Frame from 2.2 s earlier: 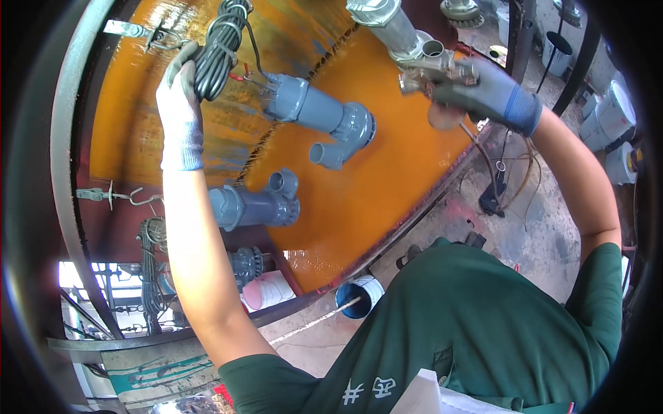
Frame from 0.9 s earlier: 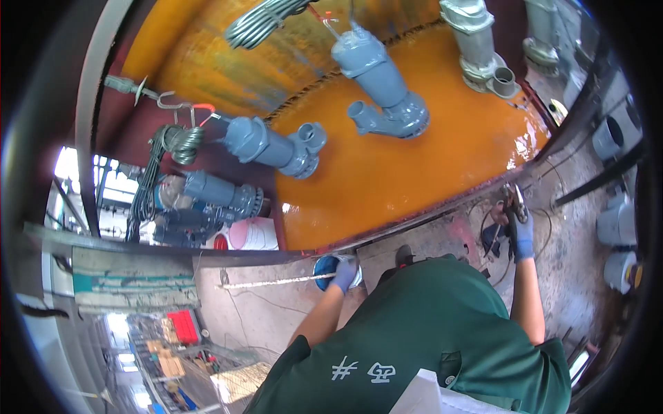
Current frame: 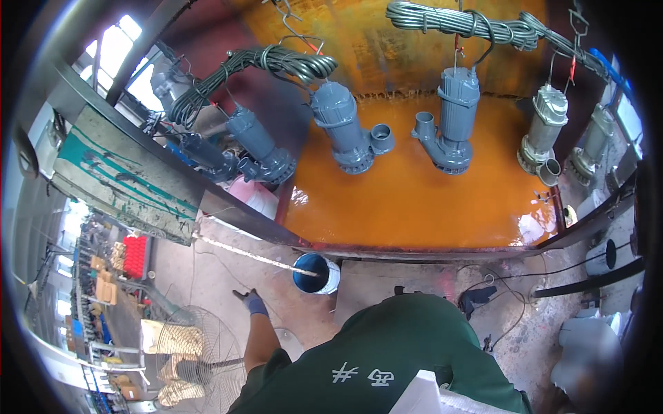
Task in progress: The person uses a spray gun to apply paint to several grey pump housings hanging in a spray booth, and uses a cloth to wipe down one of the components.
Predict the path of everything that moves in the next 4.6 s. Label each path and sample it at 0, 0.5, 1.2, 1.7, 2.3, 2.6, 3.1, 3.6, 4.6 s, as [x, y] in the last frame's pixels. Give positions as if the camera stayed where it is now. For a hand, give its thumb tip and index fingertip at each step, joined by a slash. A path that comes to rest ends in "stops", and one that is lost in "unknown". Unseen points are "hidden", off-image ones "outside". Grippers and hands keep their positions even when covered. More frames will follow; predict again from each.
metal spray gun: [488, 344] [470, 341] [466, 343] [464, 344] [451, 360] [449, 368] [450, 371] [478, 355] [481, 351]
left hand: [242, 290]/[239, 287] [155, 246]/[152, 242] [139, 235]/[126, 241] [139, 233]/[125, 236] [189, 248]/[177, 250] [292, 273]/[288, 267] [343, 262]/[345, 260] [425, 241]/[431, 224] [390, 13]/[369, 6]
right hand: [473, 344]/[479, 342] [462, 342]/[464, 341] [450, 295]/[452, 294] [454, 340]/[457, 338] [440, 364]/[444, 364] [435, 375]/[446, 373] [436, 376]/[442, 376] [467, 359]/[471, 358] [471, 353]/[476, 351]

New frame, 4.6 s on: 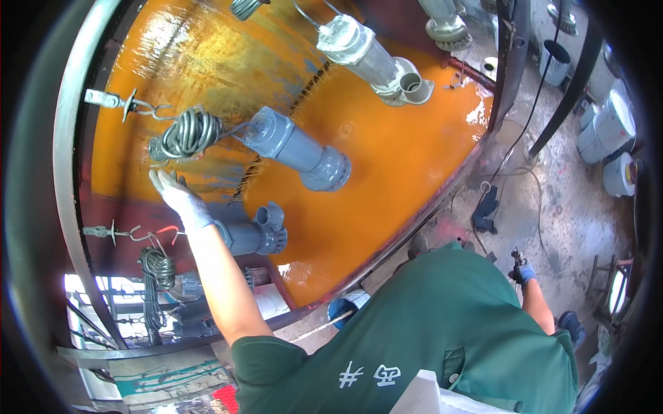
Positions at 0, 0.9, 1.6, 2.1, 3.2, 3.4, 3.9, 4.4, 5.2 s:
metal spray gun: [518, 262] [511, 267] [508, 269] [499, 208] [469, 179] [474, 183] [477, 183] [478, 168] [476, 167]
silver pump housing with black cable: [368, 58] [368, 58] [368, 58] [361, 67] [353, 54] [350, 57] [359, 57] [369, 64] [368, 66]
grey painted pump housing: [294, 149] [297, 162] [297, 157] [292, 164] stops
coiled black cable bundle: [189, 135] [169, 145] [172, 136] [164, 135] stops
left hand: [158, 173]/[152, 171] [153, 202]/[145, 197] [183, 179]/[150, 181] [312, 38]/[304, 36] [308, 17]/[301, 11] [303, 29]/[305, 14] [311, 22]/[315, 11] [325, 30]/[327, 25] [323, 24]/[324, 18]
right hand: [510, 272]/[515, 265] [508, 276]/[510, 270] [506, 279]/[508, 270] [497, 217]/[499, 213] [469, 183]/[464, 186] [475, 187]/[466, 190] [478, 188]/[475, 188] [478, 172]/[473, 176] [476, 166]/[466, 175]

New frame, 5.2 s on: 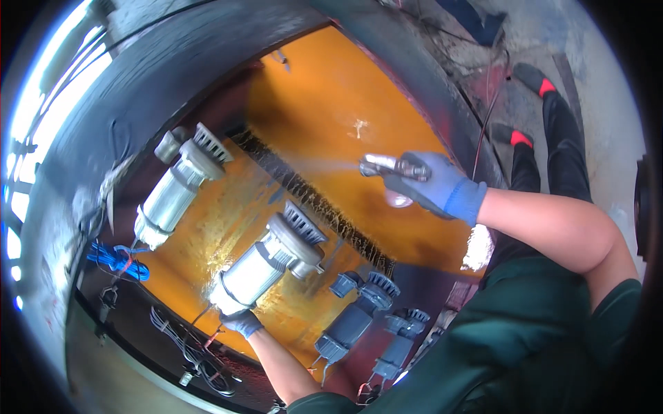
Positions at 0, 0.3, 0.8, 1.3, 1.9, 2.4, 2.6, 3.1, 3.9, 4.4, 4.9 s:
metal spray gun: [392, 169] [343, 277] [329, 323] [331, 292] [335, 277] [331, 257] [334, 264] [321, 269] [367, 219] [365, 185] [355, 181]
silver pump housing with black cable: [263, 265] [261, 257] [259, 257] [263, 266] [255, 285] [263, 268] stops
left hand: [230, 286]/[224, 281] [222, 292]/[224, 280] [223, 287]/[226, 273] [229, 297]/[230, 282] [252, 332]/[249, 322] [243, 314]/[245, 303] [231, 311]/[237, 298] [223, 304]/[228, 288] [232, 326]/[239, 312] [238, 311]/[241, 300] [251, 309]/[246, 304]
right hand: [387, 188]/[403, 192] [363, 287]/[364, 263] [341, 325]/[337, 307] [344, 295]/[342, 280] [343, 280]/[344, 261] [343, 267]/[346, 247] [342, 271]/[349, 249] [327, 274]/[338, 250] [374, 237]/[382, 226] [367, 195]/[377, 191] [355, 196]/[367, 194]

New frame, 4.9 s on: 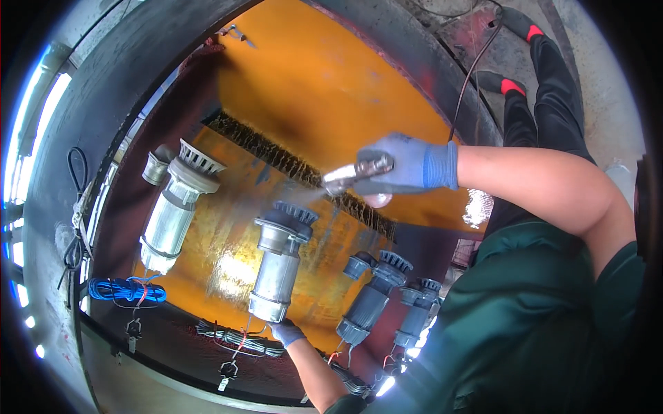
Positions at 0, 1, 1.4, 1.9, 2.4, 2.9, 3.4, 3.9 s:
metal spray gun: [354, 175] [334, 263] [357, 251] [323, 242] [344, 295] [310, 229] [302, 170] [336, 236]
silver pump housing with black cable: [278, 266] [279, 262] [282, 263] [279, 269] [285, 265] [287, 268] [292, 272] [289, 259]
left hand: [273, 306]/[267, 302] [241, 314]/[246, 294] [248, 310]/[251, 296] [258, 306]/[256, 300] [270, 300]/[257, 297] [273, 300]/[259, 297] [276, 301]/[260, 298] [280, 320]/[280, 308]
right hand: [357, 192]/[369, 185] [349, 268]/[369, 248] [377, 249]/[373, 228] [338, 244]/[341, 226] [364, 286]/[354, 270] [315, 234]/[327, 217] [310, 195]/[326, 184] [349, 239]/[349, 219]

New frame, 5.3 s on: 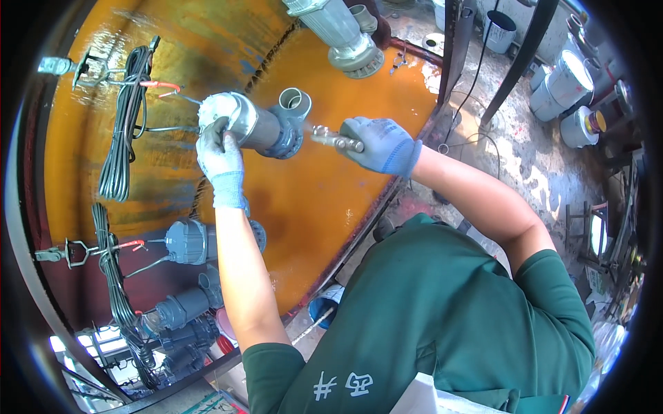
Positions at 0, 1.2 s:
metal spray gun: [336, 140] [398, 135]
left hand: [228, 135]/[226, 121] [212, 119]/[201, 127]
right hand: [345, 150]/[352, 139] [407, 147]/[412, 139]

